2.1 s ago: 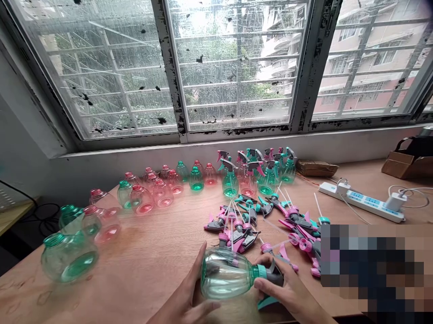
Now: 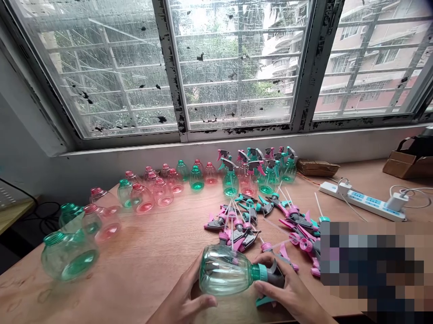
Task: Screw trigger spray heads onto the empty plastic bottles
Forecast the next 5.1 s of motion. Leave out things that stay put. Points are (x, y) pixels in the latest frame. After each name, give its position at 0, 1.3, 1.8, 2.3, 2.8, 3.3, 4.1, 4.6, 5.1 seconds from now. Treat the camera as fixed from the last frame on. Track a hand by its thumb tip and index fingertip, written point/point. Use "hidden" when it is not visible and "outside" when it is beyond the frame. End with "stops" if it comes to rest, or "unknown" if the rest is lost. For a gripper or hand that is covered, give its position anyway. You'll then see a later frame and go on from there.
left hand: (217, 298)/(213, 244) (219, 306)/(207, 246) (217, 302)/(204, 246) (218, 308)/(201, 244) (217, 310)/(203, 246) (217, 303)/(203, 245) (217, 306)/(207, 247) (217, 305)/(205, 246) (218, 307)/(203, 245)

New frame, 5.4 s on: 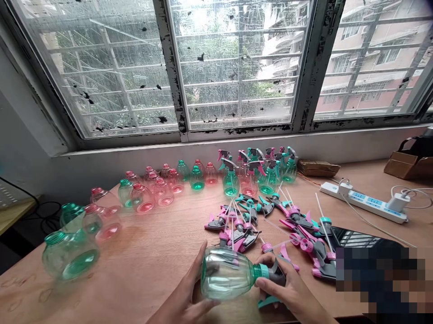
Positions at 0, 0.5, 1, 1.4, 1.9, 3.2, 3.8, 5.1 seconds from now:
left hand: (215, 298)/(205, 244) (216, 303)/(206, 247) (217, 307)/(205, 249) (219, 307)/(202, 243) (217, 303)/(203, 244) (215, 299)/(204, 245) (217, 300)/(204, 245) (216, 304)/(204, 245)

